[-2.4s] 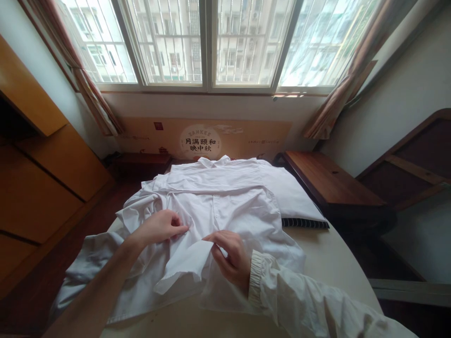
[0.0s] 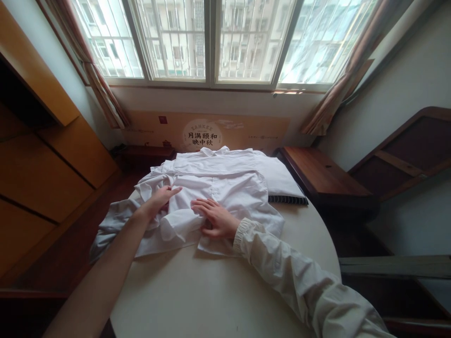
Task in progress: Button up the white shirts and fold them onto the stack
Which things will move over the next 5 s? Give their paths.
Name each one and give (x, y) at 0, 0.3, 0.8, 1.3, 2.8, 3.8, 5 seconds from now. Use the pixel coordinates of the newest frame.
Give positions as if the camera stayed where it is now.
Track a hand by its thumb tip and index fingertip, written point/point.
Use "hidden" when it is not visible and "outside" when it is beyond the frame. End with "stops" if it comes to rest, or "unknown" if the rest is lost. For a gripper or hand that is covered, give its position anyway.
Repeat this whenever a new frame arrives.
white button-up shirt: (214, 193) (213, 194) (212, 196) (210, 197) (212, 203) stops
left hand: (185, 190)/(178, 194) (179, 193)/(173, 196) (176, 210)/(170, 204) (168, 224)/(159, 224) (138, 243)/(136, 243) (172, 206)/(166, 207) (186, 173)/(181, 173)
right hand: (203, 232)/(190, 211) (206, 231)/(191, 209) (211, 227)/(210, 213) (241, 248)/(238, 222) (284, 227)/(293, 248) (265, 204)/(272, 205) (256, 163)/(257, 164)

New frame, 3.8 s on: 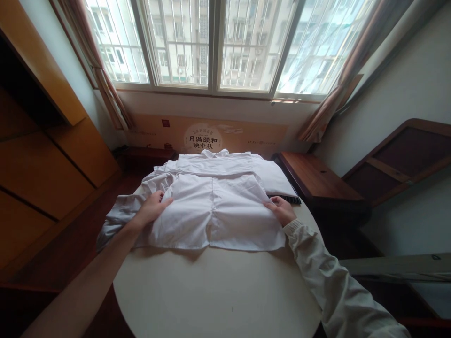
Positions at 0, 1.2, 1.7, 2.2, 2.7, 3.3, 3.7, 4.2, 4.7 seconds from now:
white button-up shirt: (213, 197) (213, 199) (213, 200) (214, 199) (218, 195) (218, 191) stops
left hand: (175, 201)/(169, 202) (188, 172)/(183, 173) (185, 166)/(175, 163) (186, 160)/(181, 158) (197, 153)/(192, 150) (213, 209)/(212, 189) (238, 213)/(241, 197) (235, 218)/(240, 205) (195, 181)/(192, 181)
right hand: (261, 201)/(268, 203) (254, 164)/(254, 165) (249, 163)/(253, 168) (247, 157)/(246, 154) (248, 160)/(256, 153) (236, 209)/(237, 193) (250, 206)/(247, 192) (262, 235)/(258, 213) (208, 236)/(206, 221)

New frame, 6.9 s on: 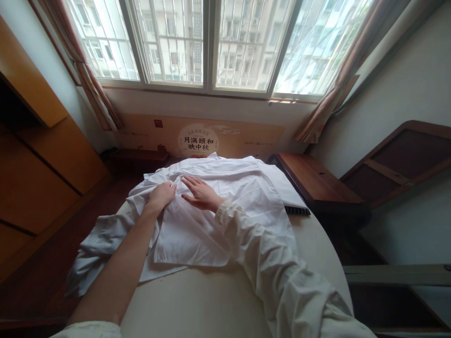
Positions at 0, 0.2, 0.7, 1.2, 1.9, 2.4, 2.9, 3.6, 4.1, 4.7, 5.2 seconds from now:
left hand: (175, 185)/(173, 191) (174, 185)/(172, 191) (175, 187)/(171, 191) (174, 187)/(171, 191) (173, 186)/(172, 193) (201, 188)/(197, 180) (226, 215)/(229, 208) (243, 244)/(247, 218) (197, 169)/(191, 169) (188, 169)/(180, 172) (187, 172)/(182, 170)
right hand: (183, 197)/(182, 181) (181, 199)/(185, 184) (194, 210)/(198, 192) (193, 288)/(179, 250) (191, 247)/(188, 214) (226, 210)/(224, 190) (244, 261)/(233, 225) (251, 204)/(251, 187) (255, 204)/(250, 191) (233, 172)/(238, 164) (246, 169)/(253, 163)

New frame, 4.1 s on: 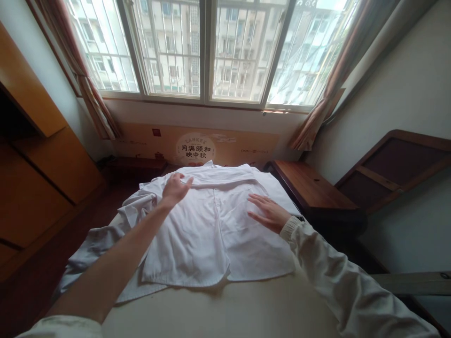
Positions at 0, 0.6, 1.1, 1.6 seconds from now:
left hand: (192, 179)/(186, 178) (184, 178)/(175, 181) (183, 181)/(177, 180) (182, 183)/(175, 183)
right hand: (249, 214)/(245, 200) (228, 181)/(233, 173) (240, 178)/(248, 172) (251, 177)/(253, 179)

